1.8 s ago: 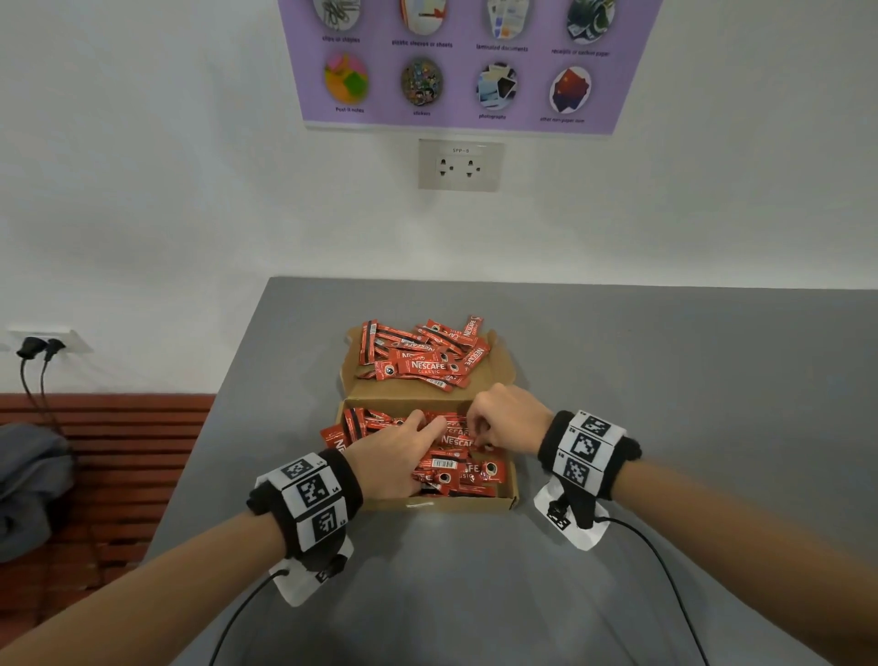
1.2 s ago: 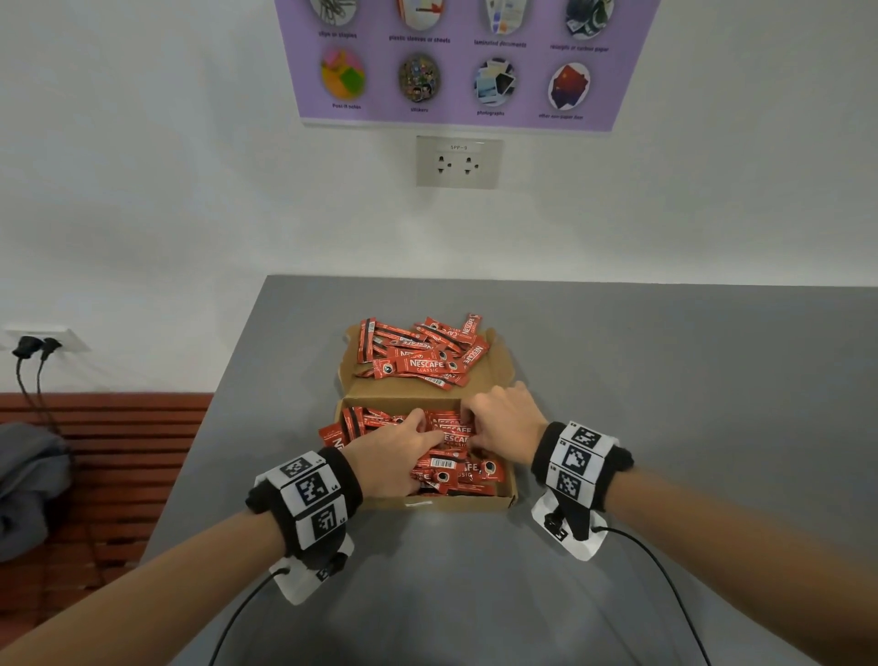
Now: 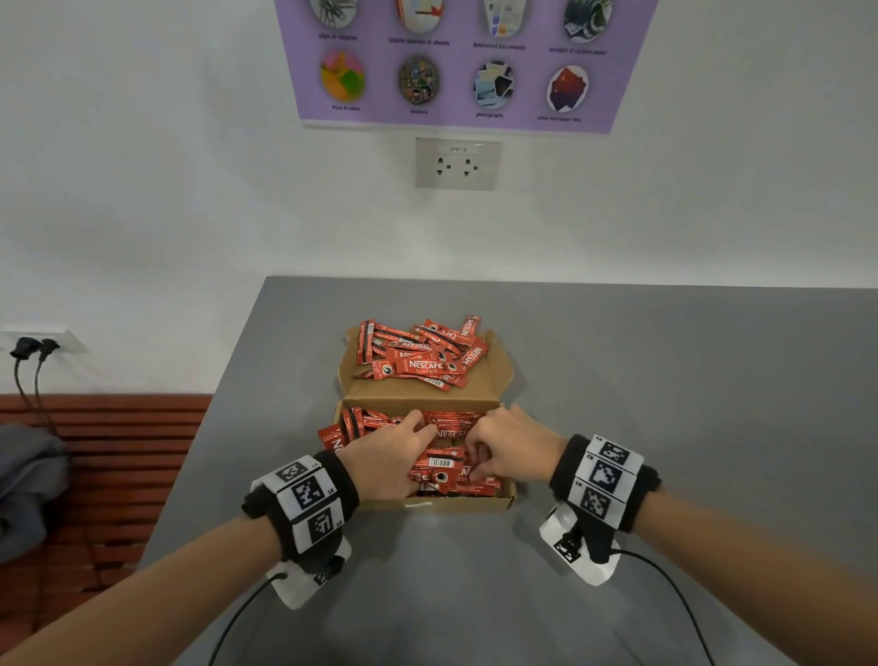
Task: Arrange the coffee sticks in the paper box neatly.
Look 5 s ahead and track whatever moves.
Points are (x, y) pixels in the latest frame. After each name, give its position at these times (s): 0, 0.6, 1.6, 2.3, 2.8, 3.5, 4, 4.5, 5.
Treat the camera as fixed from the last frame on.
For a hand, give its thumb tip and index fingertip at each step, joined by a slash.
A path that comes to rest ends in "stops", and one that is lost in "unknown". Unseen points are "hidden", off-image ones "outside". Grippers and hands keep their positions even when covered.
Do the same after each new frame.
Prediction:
bunch of red coffee sticks: (431, 466) (430, 465) (431, 466) (432, 466) (430, 462) (411, 398) (391, 364) (378, 365) (405, 371)
red Nescafe coffee stick: (464, 468) (453, 427) (454, 433) (454, 435) (454, 433) (458, 435) (458, 435) (458, 435) hidden
red Nescafe coffee stick: hidden hidden hidden hidden hidden (460, 365) (456, 392) (450, 373) (454, 417)
left hand: (434, 479)/(446, 428) (432, 478)/(444, 430) (431, 477)/(452, 430) (435, 475)/(450, 429) (436, 472)/(449, 427) (418, 421)/(425, 399) (425, 373)/(414, 365) (421, 364)/(419, 371) (437, 373)/(428, 357)
right hand: (467, 475)/(477, 465) (482, 422)/(478, 428) (493, 415)/(485, 426) (476, 433)/(477, 423) (474, 421)/(473, 421) (488, 354)/(482, 355) (489, 392)/(464, 379) (480, 373)/(461, 360) (462, 413)/(458, 409)

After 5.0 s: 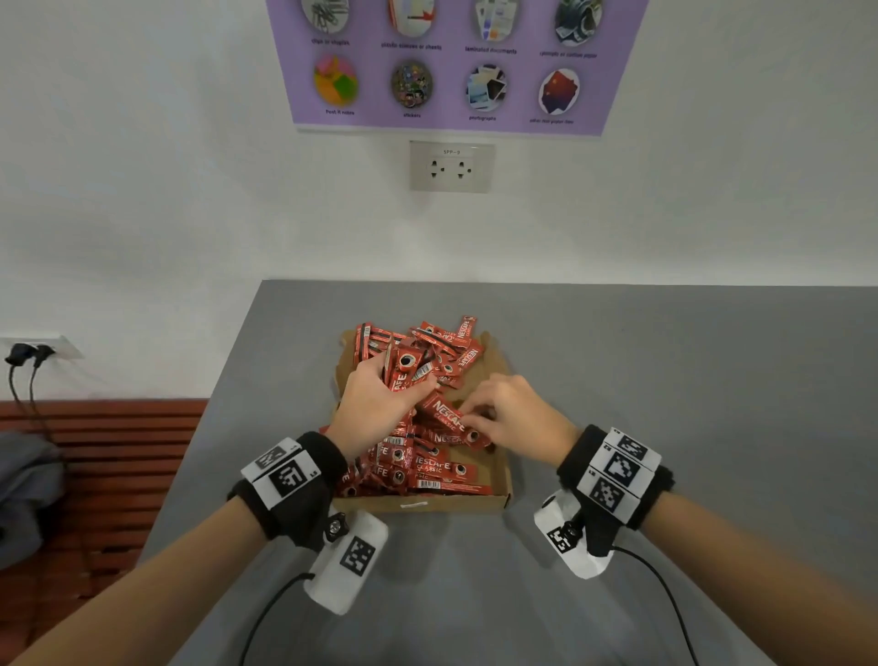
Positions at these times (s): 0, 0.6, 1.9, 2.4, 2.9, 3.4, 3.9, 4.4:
bunch of red coffee sticks: (401, 373) (421, 454) (446, 443) (407, 382) (423, 422) (420, 470) (423, 463) (429, 418)
red Nescafe coffee stick: (450, 419) (445, 433) hidden (447, 437) stops
left hand: (432, 374)/(423, 359) (424, 460)/(430, 443) (444, 450)/(441, 429) (413, 395)/(406, 380) (426, 432)/(430, 420) (432, 478)/(434, 458) (436, 472)/(441, 443) (437, 431)/(437, 409)
right hand: (458, 414)/(453, 411) (465, 430)/(462, 434) (462, 431)/(468, 429) (457, 444)/(465, 424) (466, 426)/(471, 428) (467, 428)/(469, 430) (460, 432)/(463, 426) (447, 388)/(427, 380)

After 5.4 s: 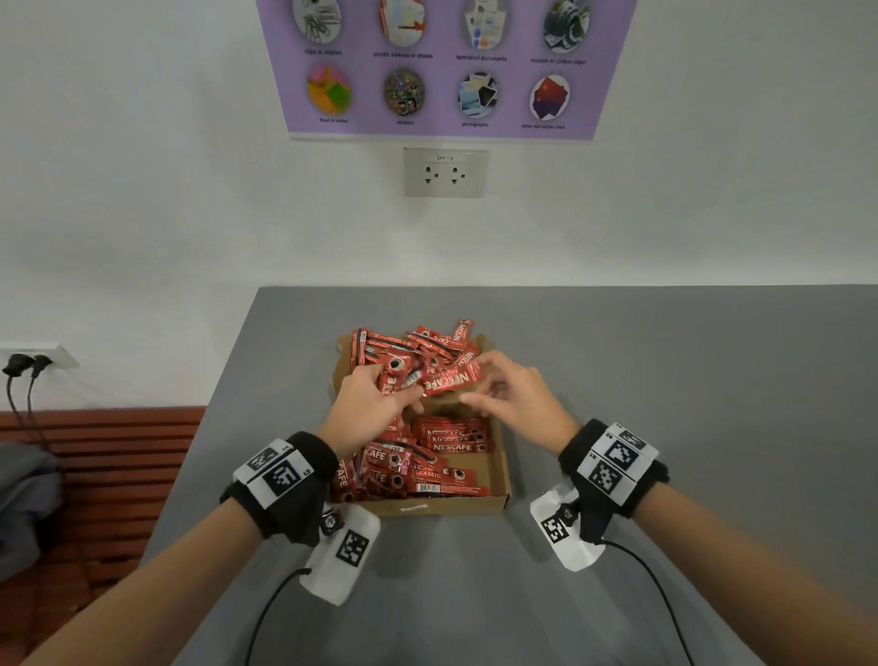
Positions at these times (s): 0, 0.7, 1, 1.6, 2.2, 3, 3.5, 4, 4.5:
bunch of red coffee sticks: (392, 378) (416, 442) (411, 466) (414, 473) (412, 473) (414, 473) (416, 471) (416, 470) (410, 438)
red Nescafe coffee stick: (450, 379) (460, 427) (448, 445) (439, 442) (443, 450) (442, 443) (449, 447) (448, 447) (458, 451)
left hand: (420, 386)/(418, 388) (420, 445)/(426, 431) (417, 475)/(432, 448) (422, 483)/(432, 452) (419, 481)/(431, 443) (423, 483)/(438, 447) (424, 481)/(439, 442) (425, 480)/(440, 441) (419, 451)/(422, 427)
right hand: (461, 392)/(465, 372) (459, 429)/(466, 430) (463, 443)/(462, 443) (463, 441)/(463, 442) (452, 451)/(460, 440) (466, 434)/(461, 435) (471, 448)/(475, 427) (473, 443)/(475, 430) (470, 420)/(473, 408)

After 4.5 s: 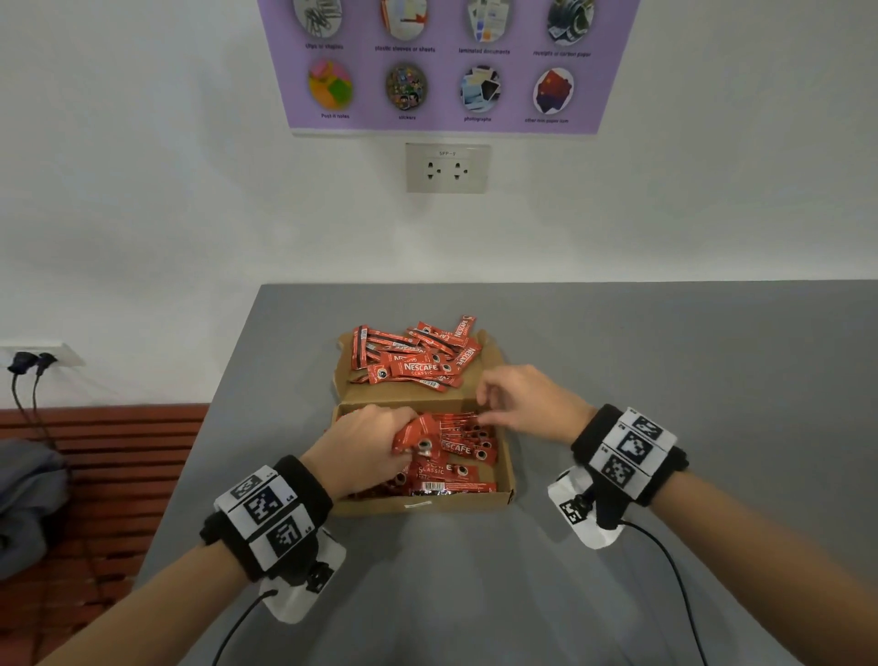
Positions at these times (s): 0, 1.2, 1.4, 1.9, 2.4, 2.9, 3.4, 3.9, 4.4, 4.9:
bunch of red coffee sticks: (413, 435) (379, 375) (402, 375) (418, 405) (425, 457) (429, 472) stops
red Nescafe coffee stick: hidden (464, 384) (453, 397) (459, 424) (470, 412) (452, 446) (445, 437) (455, 447) stops
left hand: (422, 448)/(425, 424) (398, 388)/(395, 381) (436, 392)/(431, 380) (436, 424)/(424, 428) (427, 462)/(433, 441) (429, 482)/(440, 451) (431, 479)/(452, 438) (432, 473)/(460, 429) (433, 478)/(447, 446) (435, 481)/(447, 449)
right hand: (474, 418)/(476, 406) (498, 366)/(501, 377) (483, 374)/(486, 387) (463, 416)/(460, 412) (474, 417)/(474, 410) (470, 437)/(465, 443) (468, 437)/(464, 439) (471, 465)/(474, 430) (482, 442)/(476, 432) (475, 452)/(475, 437)

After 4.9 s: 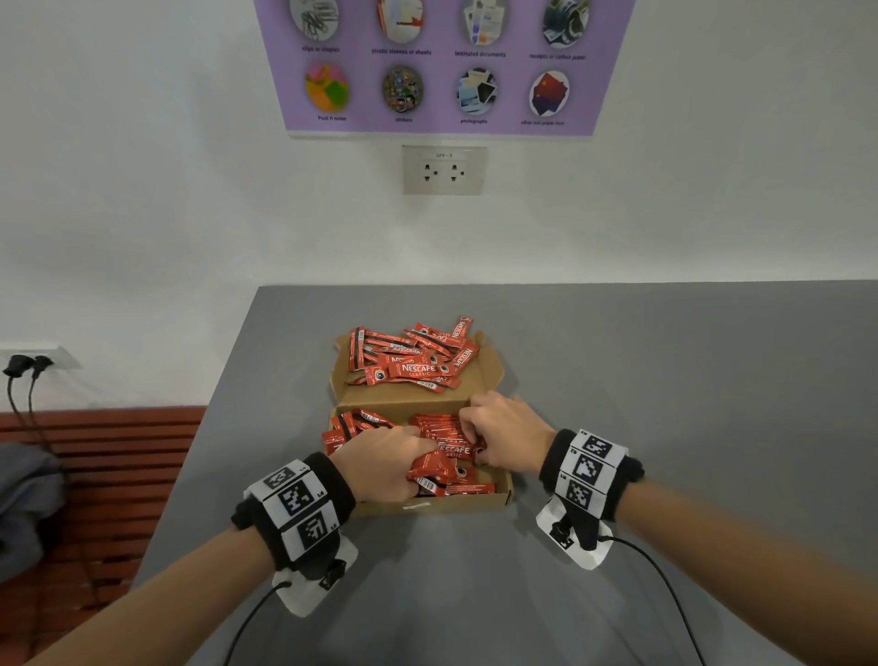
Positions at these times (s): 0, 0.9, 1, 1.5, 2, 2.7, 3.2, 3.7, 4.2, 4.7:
bunch of red coffee sticks: (429, 470) (422, 416) (426, 413) (429, 393) (424, 383) (422, 483) (418, 478) (415, 475) (414, 474) (441, 442)
red Nescafe coffee stick: hidden hidden hidden (461, 395) (459, 387) (441, 443) (439, 444) (439, 444) (440, 445) (450, 445)
left hand: (433, 482)/(445, 450) (431, 425)/(431, 405) (433, 423)/(432, 405) (456, 412)/(436, 418) (456, 385)/(450, 378) (439, 494)/(437, 473) (425, 488)/(407, 485) (416, 489)/(408, 488) (422, 484)/(413, 485) (446, 449)/(432, 447)
right hand: (473, 454)/(472, 438) (431, 428)/(435, 413) (429, 434)/(431, 410) (459, 406)/(455, 399) (451, 401)/(451, 396) (459, 445)/(455, 443) (473, 440)/(468, 446) (465, 453)/(465, 449) (466, 453)/(465, 452) (465, 443)/(468, 439)

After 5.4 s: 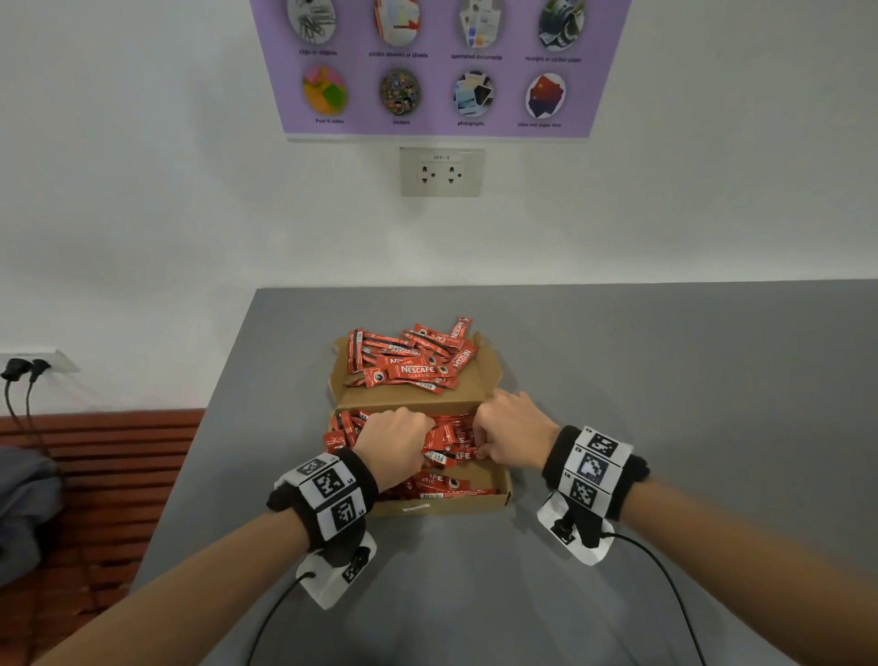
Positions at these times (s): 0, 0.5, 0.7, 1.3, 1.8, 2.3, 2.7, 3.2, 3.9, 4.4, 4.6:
bunch of red coffee sticks: (438, 442) (433, 439) (434, 440) (433, 441) (412, 399) (429, 407) (428, 405) (390, 368) (379, 365) (409, 401) (421, 424)
red Nescafe coffee stick: hidden hidden hidden hidden hidden (440, 394) (447, 381) (432, 362) (446, 397) (449, 458) (449, 454)
left hand: (425, 441)/(428, 435) (435, 449)/(433, 425) (428, 449)/(429, 432) (429, 453)/(431, 434) (419, 411)/(417, 404) (450, 421)/(442, 400) (452, 421)/(448, 401) (409, 377)/(412, 384) (421, 372)/(396, 385) (420, 414)/(417, 403) (434, 445)/(426, 429)
right hand: (477, 445)/(481, 444) (480, 442)/(485, 442) (483, 441)/(485, 442) (482, 442)/(483, 442) (473, 386)/(473, 381) (448, 403)/(444, 386) (466, 378)/(462, 376) (472, 380)/(475, 383) (461, 393)/(442, 375) (469, 452)/(463, 454) (469, 436)/(465, 440)

